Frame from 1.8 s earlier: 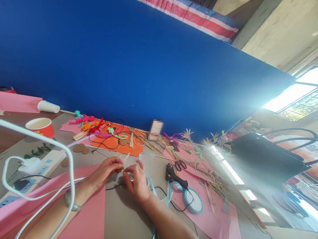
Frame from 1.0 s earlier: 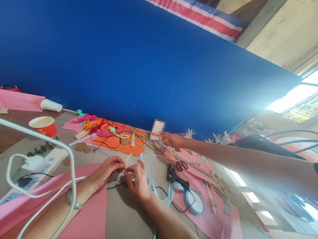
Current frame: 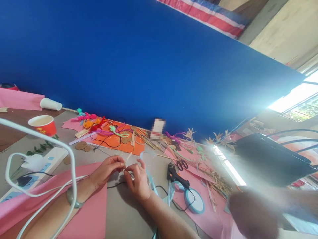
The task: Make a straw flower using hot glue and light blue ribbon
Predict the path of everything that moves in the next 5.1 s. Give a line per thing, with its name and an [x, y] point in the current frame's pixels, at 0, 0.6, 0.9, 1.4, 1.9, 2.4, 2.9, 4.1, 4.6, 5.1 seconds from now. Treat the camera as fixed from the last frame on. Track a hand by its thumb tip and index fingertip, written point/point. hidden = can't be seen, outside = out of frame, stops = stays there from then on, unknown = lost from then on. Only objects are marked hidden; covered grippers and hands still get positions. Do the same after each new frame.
straw flower piece: [128, 159] [127, 158] [126, 153] [124, 152] [124, 153] [125, 151] [126, 152] [129, 153] [129, 154] [128, 156]
left hand: [126, 165]/[123, 165] [124, 163]/[123, 164] [123, 161]/[122, 161] [121, 159]/[120, 159] [121, 159]/[121, 159] [122, 160]/[122, 160] [123, 160]/[122, 160] [126, 161]/[124, 161] stops
right hand: [127, 172]/[124, 174] [129, 170]/[127, 170] [139, 156]/[139, 158] [143, 151]/[147, 154] [181, 185]/[184, 187] [188, 193]/[187, 193] [161, 189]/[163, 190] [128, 163]/[129, 160] [129, 163]/[131, 159] [128, 163]/[129, 161]

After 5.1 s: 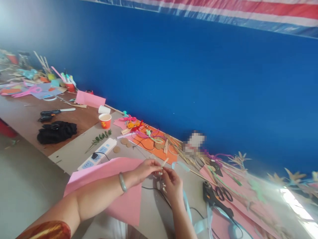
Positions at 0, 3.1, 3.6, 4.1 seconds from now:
straw flower piece: [164, 163] hidden hidden [161, 154]

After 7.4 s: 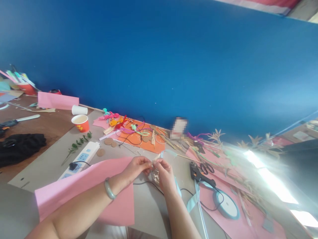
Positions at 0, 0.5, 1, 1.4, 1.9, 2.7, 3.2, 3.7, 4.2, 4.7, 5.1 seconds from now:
straw flower piece: [156, 159] [155, 159] [155, 159] [151, 152] [150, 151] [151, 152] [151, 152] [150, 151] [153, 153] stops
left hand: [154, 163]/[152, 166] [154, 163]/[152, 166] [153, 164]/[152, 166] [149, 158]/[148, 159] [148, 157]/[147, 158] [149, 159]/[147, 160] [150, 159]/[148, 159] [149, 157]/[148, 157] [151, 160]/[149, 159] stops
right hand: [154, 161]/[156, 164] [155, 160]/[156, 163] [155, 160]/[156, 164] [172, 155]/[170, 158] [175, 165]/[173, 168] [168, 173]/[168, 175] [161, 163]/[162, 166] [155, 157]/[156, 159] [156, 157]/[158, 161] [156, 158]/[158, 162] [158, 157]/[161, 161]

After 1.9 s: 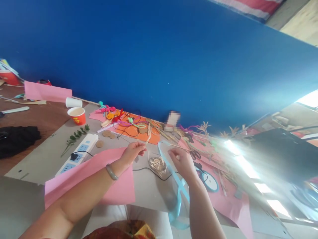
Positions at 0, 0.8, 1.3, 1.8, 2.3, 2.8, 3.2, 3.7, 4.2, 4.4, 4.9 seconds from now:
straw flower piece: [148, 140] [149, 141] [149, 141] [149, 140] [151, 141] stops
right hand: [170, 151]/[169, 154] [163, 160]/[163, 161] [158, 150]/[159, 153] [153, 145]/[154, 147] [154, 145]/[156, 148] [154, 145]/[156, 149] [156, 145]/[158, 148] [154, 147]/[156, 150] stops

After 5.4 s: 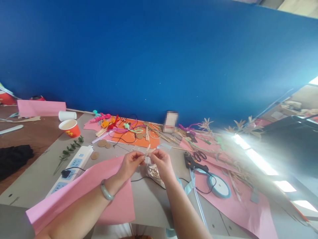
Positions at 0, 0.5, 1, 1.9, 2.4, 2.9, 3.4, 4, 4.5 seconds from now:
black hot glue gun: [192, 163] [192, 164] [193, 165] [203, 154] [168, 159] [160, 159] [159, 159] [157, 160] [156, 161]
light blue ribbon strip: [189, 189] [189, 189] [189, 189] [220, 215] [190, 208] [180, 197] [177, 197] [176, 200] [175, 200]
right hand: [149, 153]/[151, 156] [205, 134]/[193, 138] [201, 171]/[199, 167] [193, 157]/[196, 158] [163, 165]/[165, 170] [156, 163]/[159, 174] [155, 163]/[158, 176] [154, 165]/[160, 178] [154, 164]/[160, 178]

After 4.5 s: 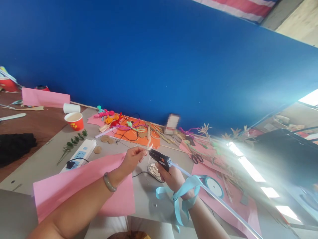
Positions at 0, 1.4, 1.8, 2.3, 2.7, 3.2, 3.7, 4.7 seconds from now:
black hot glue gun: [160, 159] [161, 159] [161, 158] [165, 157] [178, 161] [184, 164] stops
light blue ribbon strip: [180, 193] [181, 192] [181, 193] [182, 192] [165, 202] stops
right hand: [157, 162]/[162, 175] [157, 162]/[162, 176] [157, 163]/[161, 176] [161, 161]/[163, 168] [184, 167]/[182, 161] [159, 163]/[156, 161] [153, 155]/[151, 156] [151, 153]/[150, 156]

